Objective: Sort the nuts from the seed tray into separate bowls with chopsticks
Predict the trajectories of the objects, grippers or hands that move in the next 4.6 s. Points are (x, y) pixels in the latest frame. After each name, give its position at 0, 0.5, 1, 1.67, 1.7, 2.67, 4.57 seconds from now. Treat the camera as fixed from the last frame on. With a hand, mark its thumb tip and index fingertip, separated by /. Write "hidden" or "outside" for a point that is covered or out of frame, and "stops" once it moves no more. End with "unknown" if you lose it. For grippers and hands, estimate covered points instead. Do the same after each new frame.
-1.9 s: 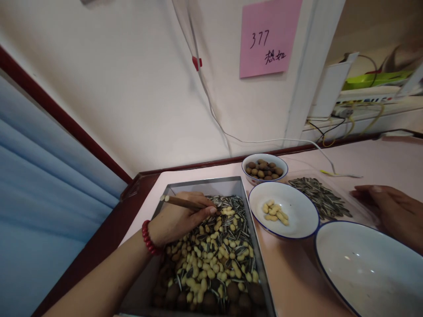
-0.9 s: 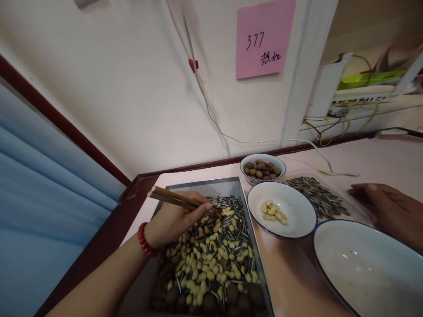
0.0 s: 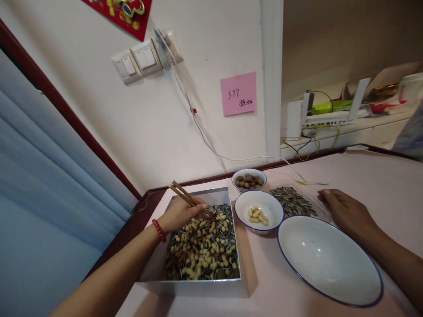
pair of wooden chopsticks: (190, 201) (188, 202) (188, 203) (188, 202) (188, 202) (234, 185) (190, 197)
brown almond: hidden hidden hidden hidden hidden (286, 226) (321, 264)
left hand: (209, 205)/(207, 210) (207, 204)/(206, 209) (207, 205)/(206, 211) (207, 204)/(204, 211) (207, 205)/(204, 212) (269, 191)/(269, 199) (206, 202)/(206, 206)

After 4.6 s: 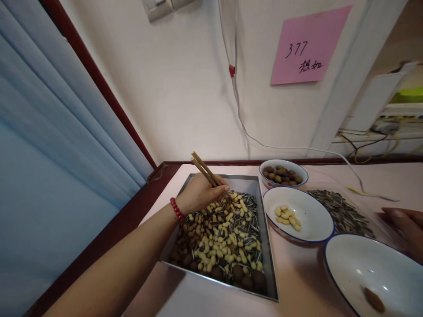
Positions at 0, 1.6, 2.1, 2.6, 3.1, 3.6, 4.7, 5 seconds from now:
pair of wooden chopsticks: (211, 178) (212, 183) (198, 171) (296, 177) (231, 146) (224, 179) (224, 181) (227, 185)
brown almond: hidden hidden hidden (339, 239) (370, 296) stops
left hand: (230, 187)/(228, 192) (230, 195)/(228, 199) (226, 181)/(220, 185) (379, 207)/(350, 208) (282, 159)/(272, 164) (243, 190)/(240, 194) (244, 194)/(240, 198) (250, 201)/(243, 203)

